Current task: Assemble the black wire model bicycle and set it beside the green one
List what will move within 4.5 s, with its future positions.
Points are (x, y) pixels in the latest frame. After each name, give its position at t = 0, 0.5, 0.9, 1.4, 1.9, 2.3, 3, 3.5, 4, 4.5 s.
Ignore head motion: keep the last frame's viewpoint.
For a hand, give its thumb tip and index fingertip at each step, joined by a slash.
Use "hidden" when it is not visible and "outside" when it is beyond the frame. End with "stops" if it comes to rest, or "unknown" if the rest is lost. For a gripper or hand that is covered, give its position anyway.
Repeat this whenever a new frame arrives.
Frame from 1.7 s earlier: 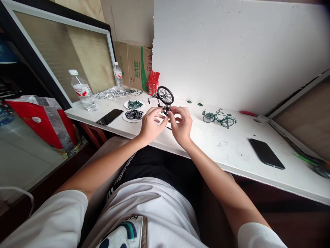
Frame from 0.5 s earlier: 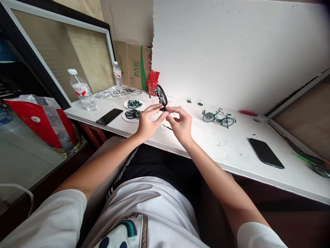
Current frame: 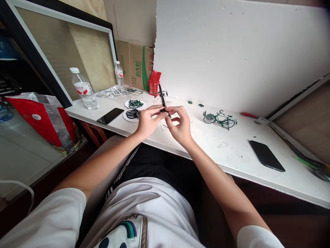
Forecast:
black wire model bicycle: (163, 104) (164, 104) (165, 103) (166, 103) (170, 104) (170, 105) (166, 103) (164, 102) (164, 101) (165, 99)
left hand: (169, 113)/(168, 107) (167, 109)/(166, 108) (165, 107)/(166, 110) (165, 106)/(167, 106) (168, 110)/(170, 107) (168, 111)/(170, 108) (165, 107)/(165, 104) (165, 107)/(163, 103) (164, 106)/(162, 102) (161, 103)/(162, 101)
right hand: (166, 115)/(165, 110) (166, 116)/(162, 108) (164, 117)/(163, 111) (164, 118)/(165, 113) (172, 113)/(171, 109) (172, 114)/(170, 110) (167, 119)/(166, 117) stops

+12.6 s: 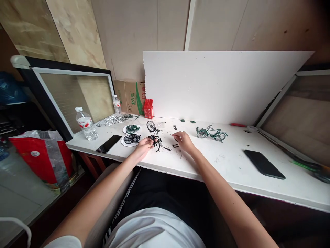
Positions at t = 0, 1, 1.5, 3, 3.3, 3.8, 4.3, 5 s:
black spoked model wheel: (180, 139) (180, 139) (180, 139) (184, 144) stops
right hand: (177, 137)/(172, 137) (179, 151)/(180, 149) (178, 148)/(179, 148) (185, 141)/(185, 143) (183, 142)/(186, 145) (183, 145)/(185, 144) (184, 144)/(184, 140) (184, 142)/(183, 140)

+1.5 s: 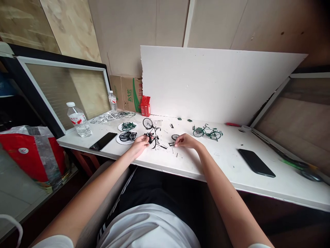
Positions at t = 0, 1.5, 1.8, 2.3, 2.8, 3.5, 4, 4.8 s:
black spoked model wheel: (176, 137) (181, 142) (181, 142) (181, 143) (182, 142) (181, 142) (180, 134) (184, 129)
right hand: (175, 146)/(176, 146) (182, 139)/(181, 141) (180, 140)/(182, 143) (179, 143)/(182, 142) (181, 142)/(181, 138) (181, 140)/(180, 138) (179, 134)/(178, 128) (181, 128)/(184, 123)

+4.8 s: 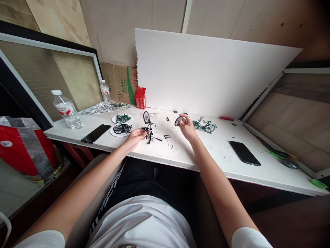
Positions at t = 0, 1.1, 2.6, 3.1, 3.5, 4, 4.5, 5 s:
black wire model bicycle: (149, 129) (148, 127) (148, 128) (145, 127) stops
black spoked model wheel: (179, 121) (179, 123) (168, 124) (156, 131) (166, 131) (168, 130) (170, 133) (170, 134)
right hand: (177, 120)/(180, 116) (176, 120)/(177, 117) (166, 124)/(169, 124) (155, 132)/(158, 131) (167, 133)/(163, 130) (171, 132)/(165, 131) (166, 136)/(166, 131) (157, 131)/(151, 132)

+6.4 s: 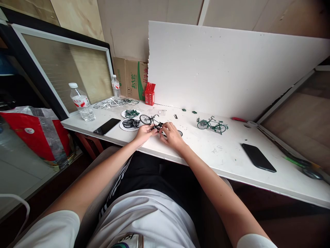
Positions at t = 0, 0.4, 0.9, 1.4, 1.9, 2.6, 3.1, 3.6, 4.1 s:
black spoked model wheel: (179, 133) (179, 133) (179, 133) (178, 133) (176, 132) (166, 126) (159, 127) stops
right hand: (161, 135)/(159, 134) (161, 136)/(159, 134) (160, 134)/(159, 133) (167, 127)/(166, 127) (175, 134)/(179, 135) (166, 127)/(169, 126) (160, 128)/(165, 127) (160, 127)/(168, 124) (161, 127)/(168, 125)

